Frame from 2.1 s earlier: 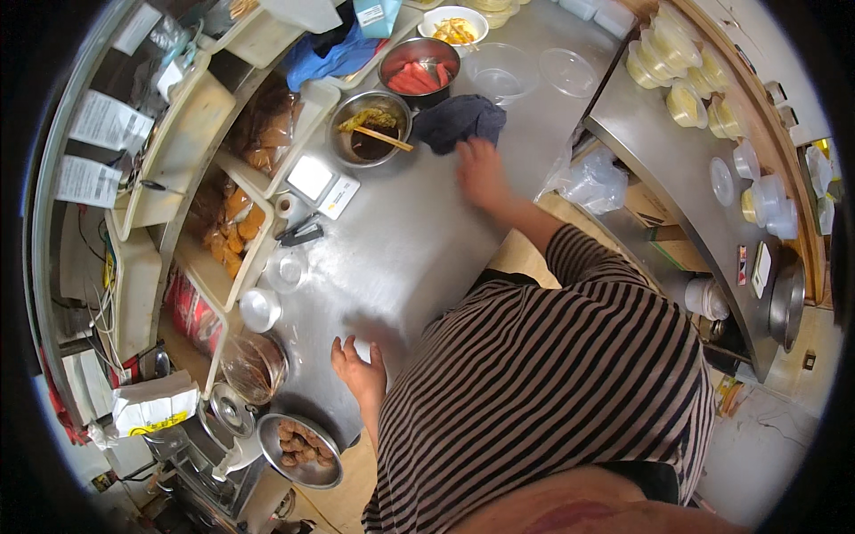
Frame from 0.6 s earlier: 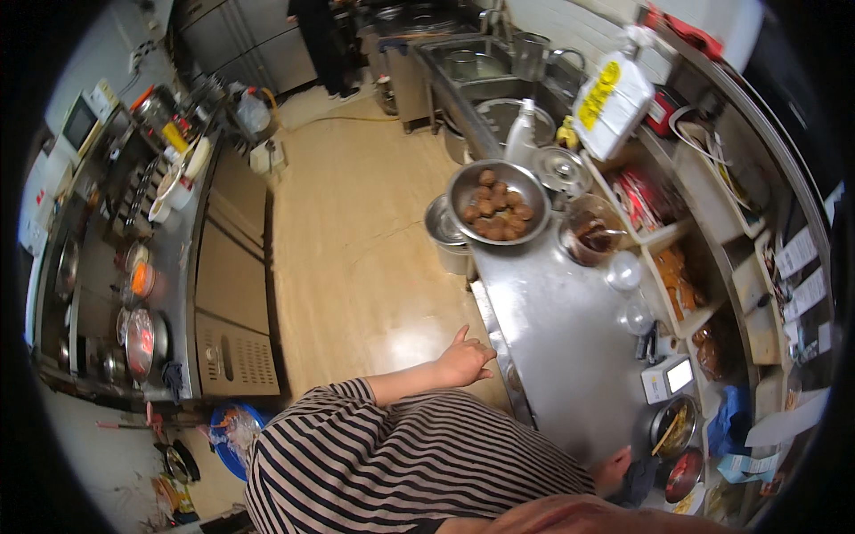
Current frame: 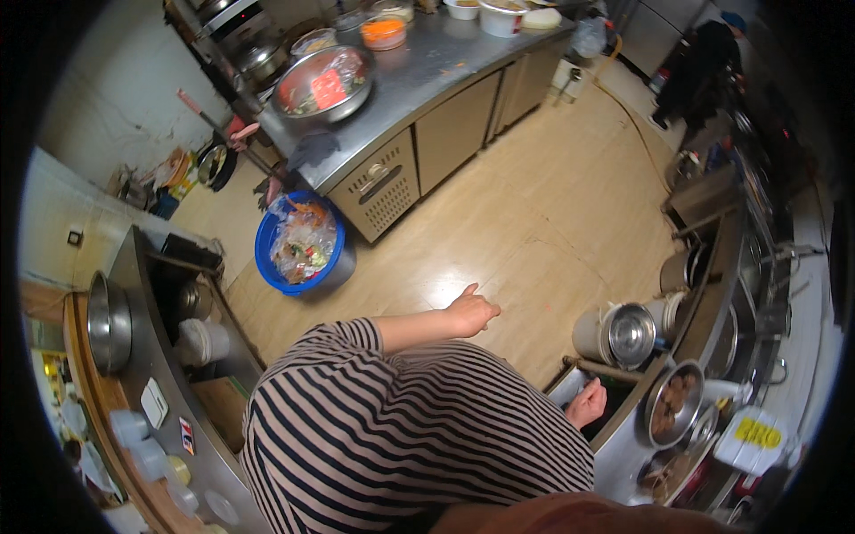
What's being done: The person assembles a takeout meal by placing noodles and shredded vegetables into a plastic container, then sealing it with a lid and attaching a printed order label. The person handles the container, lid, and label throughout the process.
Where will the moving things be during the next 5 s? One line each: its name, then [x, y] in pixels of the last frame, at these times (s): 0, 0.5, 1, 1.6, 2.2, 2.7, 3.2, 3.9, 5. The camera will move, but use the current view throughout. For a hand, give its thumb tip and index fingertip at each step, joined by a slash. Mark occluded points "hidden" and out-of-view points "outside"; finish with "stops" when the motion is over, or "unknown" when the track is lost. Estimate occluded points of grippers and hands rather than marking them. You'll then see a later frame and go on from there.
clear disposable plastic glove: [342, 69] [342, 69] [342, 69] [340, 45] [334, 81] [318, 72] [310, 67] [282, 147] [370, 419]
left hand: [484, 327]/[489, 318] [413, 257]/[404, 248] [369, 247]/[361, 248] [308, 170]/[304, 168] [332, 98]/[334, 100] [341, 85]/[340, 83] [346, 77]/[345, 78] [342, 135]/[337, 137] [473, 401]/[469, 404]
right hand: [595, 381]/[587, 389] [537, 198]/[537, 207] [408, 81]/[410, 77] [339, 35]/[339, 34] [342, 84]/[342, 91] [331, 66]/[318, 70] [323, 53]/[301, 76] [271, 136]/[256, 154] [359, 444]/[371, 436]

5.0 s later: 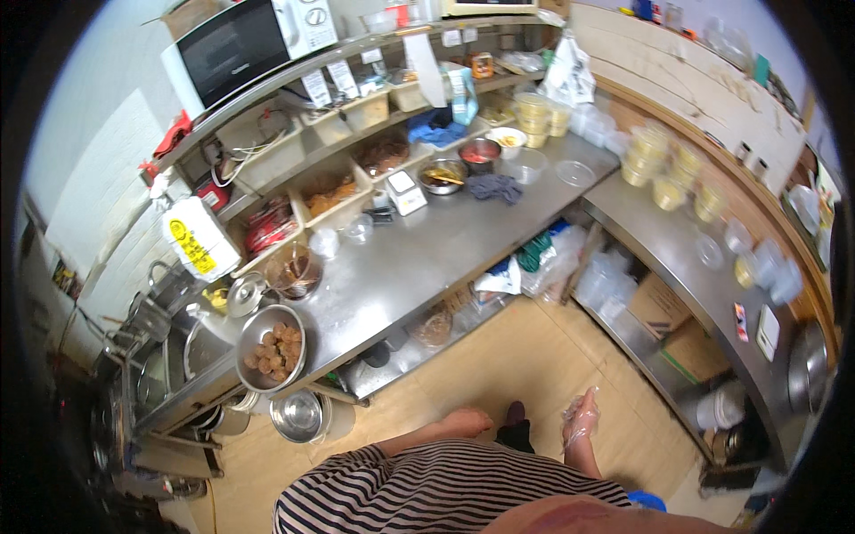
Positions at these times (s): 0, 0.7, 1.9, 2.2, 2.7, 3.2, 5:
clear disposable plastic glove: [580, 417] [541, 289] [486, 209] [485, 206] [477, 200] [475, 200] [467, 210]
left hand: [478, 430]/[482, 426] [450, 345]/[438, 349] [309, 20]/[292, 25] [305, 24]/[292, 28] [310, 13]/[298, 18] [310, 14]/[299, 19] [293, 23]/[274, 28]
right hand: [593, 389]/[581, 398] [537, 263]/[527, 276] [472, 197]/[475, 208] [470, 195]/[475, 206] [461, 191]/[467, 203] [460, 191]/[465, 204] [450, 202]/[458, 213]

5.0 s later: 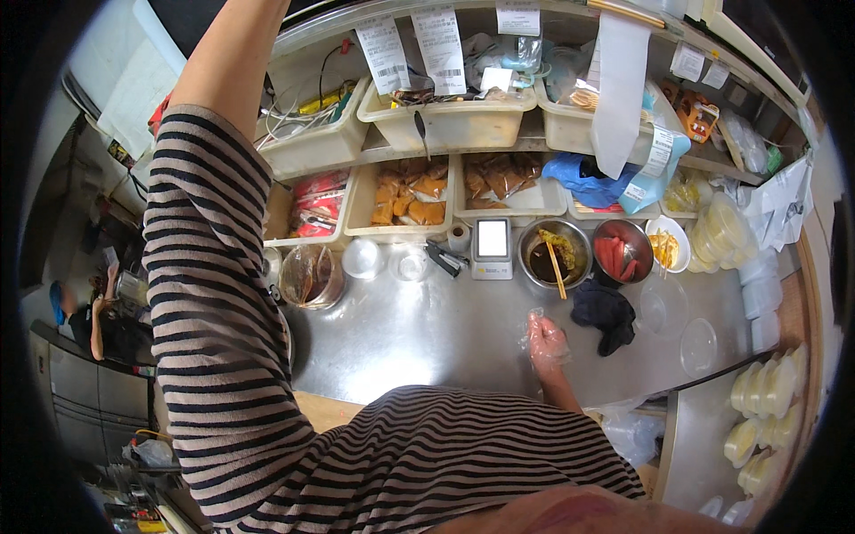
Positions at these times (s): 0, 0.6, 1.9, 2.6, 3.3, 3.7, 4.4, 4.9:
clear plastic container of yellow noodles: hidden hidden hidden [252, 3] [277, 153] [445, 332] [455, 342] [451, 356]
round clear plastic lid: hidden hidden hidden hidden [275, 145] [445, 328] [456, 338] [452, 352]
microwave door with black window: [184, 21] [171, 33] [122, 93] stops
clear disposable plastic glove: [545, 339] [534, 335] [529, 331] [517, 328] [505, 330] [502, 334] [510, 340] [505, 345]
left hand: outside outside outside outside [224, 212]/[220, 211] [415, 359]/[418, 349] [425, 320]/[426, 317] [446, 314]/[443, 316]
right hand: [531, 318]/[532, 334] [517, 315]/[522, 327] [511, 314]/[518, 330] [497, 313]/[506, 323] [484, 317]/[491, 330] [479, 316]/[480, 316] [487, 324]/[489, 318] [482, 336]/[483, 335]

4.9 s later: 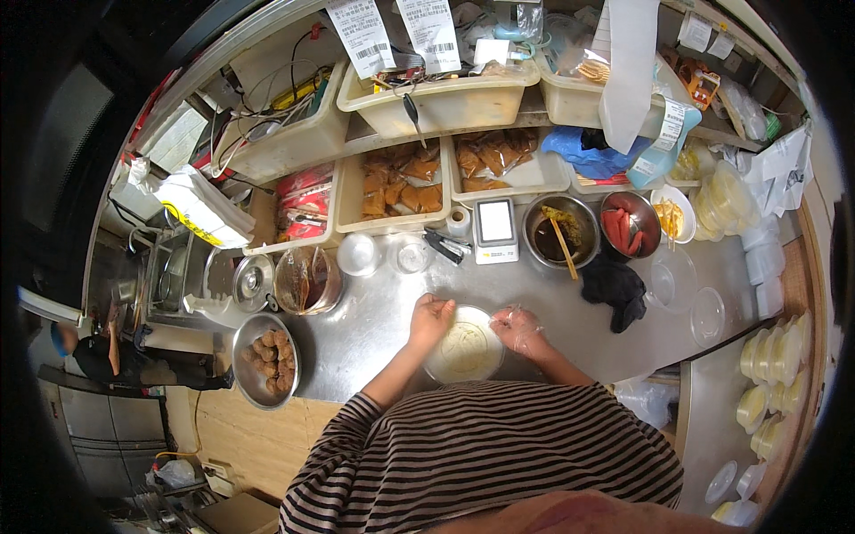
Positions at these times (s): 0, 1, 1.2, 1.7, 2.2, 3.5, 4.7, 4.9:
clear plastic container of yellow noodles: [464, 347] [479, 354] [479, 357] [479, 355] [479, 359] [482, 333] [490, 356] [492, 357]
round clear plastic lid: [464, 343] [479, 350] [479, 353] [479, 351] [479, 355] [481, 331] [490, 352] [491, 355]
clear disposable plastic glove: [517, 330] [514, 315] [512, 320] [516, 319] [522, 331] [470, 294] [358, 325] [358, 325]
left hand: [453, 304]/[451, 306] [484, 300]/[477, 310] [485, 307]/[480, 317] [474, 292]/[474, 307] [469, 299]/[465, 313] [418, 272]/[423, 276] [490, 301]/[481, 312] [496, 307]/[486, 317]
right hand: [492, 323]/[494, 321] [487, 289]/[467, 309] [479, 306]/[464, 315] [490, 308]/[482, 314] [499, 321]/[498, 319] [505, 291]/[484, 290] [499, 304]/[483, 317] [501, 307]/[487, 318]

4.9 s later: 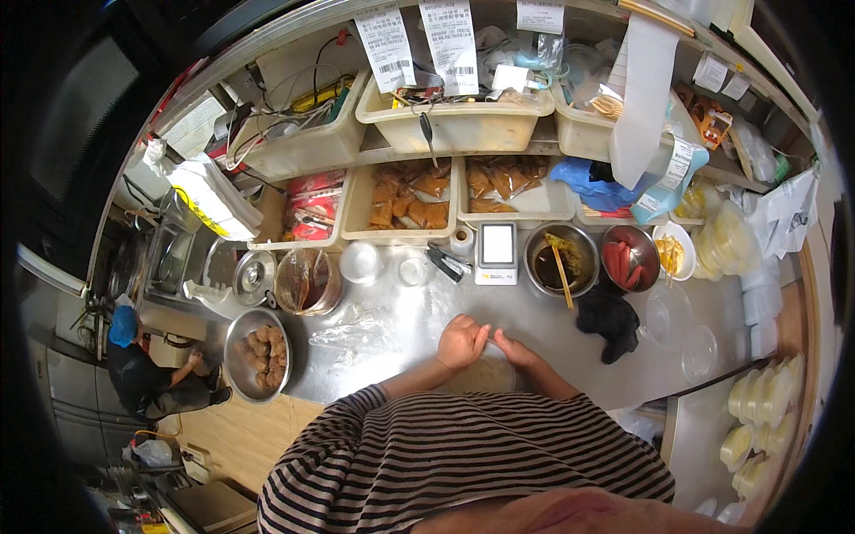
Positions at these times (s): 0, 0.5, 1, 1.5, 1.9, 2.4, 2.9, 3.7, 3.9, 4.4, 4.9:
clear plastic container of yellow noodles: [481, 376] [473, 376] [482, 369] [468, 351] [471, 351] [483, 368] [511, 333] [499, 333] stops
round clear plastic lid: [481, 374] [473, 371] [487, 362] [470, 346] [472, 347] [482, 368] [492, 368] [449, 325] stops
white printed order label: hidden hidden hidden hidden hidden hidden hidden [216, 132] [219, 129] [203, 121] [384, 256]
left hand: [489, 328]/[479, 336] [465, 346]/[452, 348] [450, 371]/[446, 372] [448, 318]/[444, 315] [453, 316]/[451, 312] [453, 350]/[450, 345] [443, 374]/[441, 373] [216, 156]/[207, 157] [209, 136]/[194, 133] [200, 127]/[183, 122] [374, 265]/[347, 224]
right hand: [495, 328]/[480, 337] [491, 338]/[482, 351] [522, 327]/[505, 341] [499, 312]/[500, 328] [489, 310]/[492, 322] [498, 333]/[499, 331] [542, 320]/[546, 320] [584, 323]/[587, 314] [578, 320]/[579, 311] [557, 312]/[559, 301] [427, 248]/[405, 248]

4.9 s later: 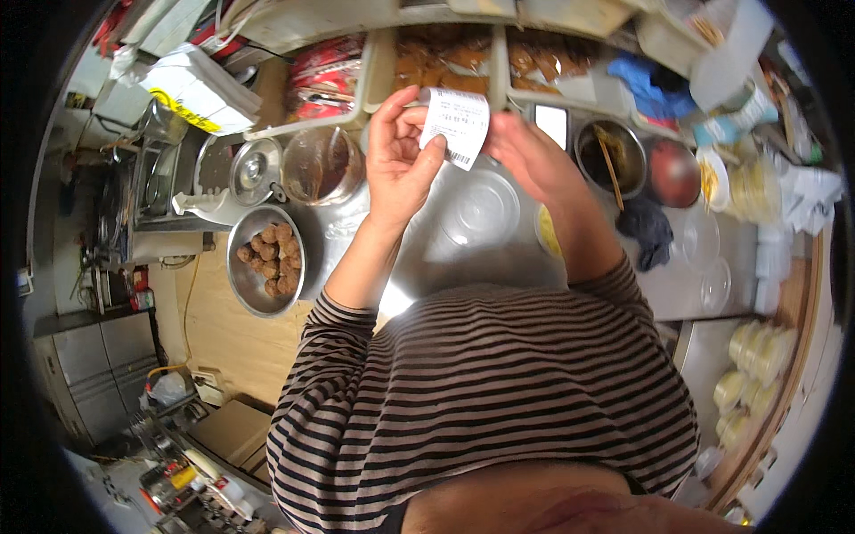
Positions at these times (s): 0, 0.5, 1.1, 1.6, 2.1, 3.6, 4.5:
white printed order label: [456, 127] [510, 151] [519, 167] [519, 158] [508, 132] outside hidden
left hand: [438, 138]/[404, 85] [495, 191]/[471, 136] [509, 204]/[484, 148] [511, 197]/[498, 157] [488, 168]/[490, 171] outside [503, 249]/[501, 250]
right hand: [501, 122]/[468, 120] [531, 122]/[514, 101] [539, 128]/[524, 95] [538, 124]/[521, 89] [528, 113]/[512, 86] [543, 153]/[530, 143] [592, 239]/[590, 243]

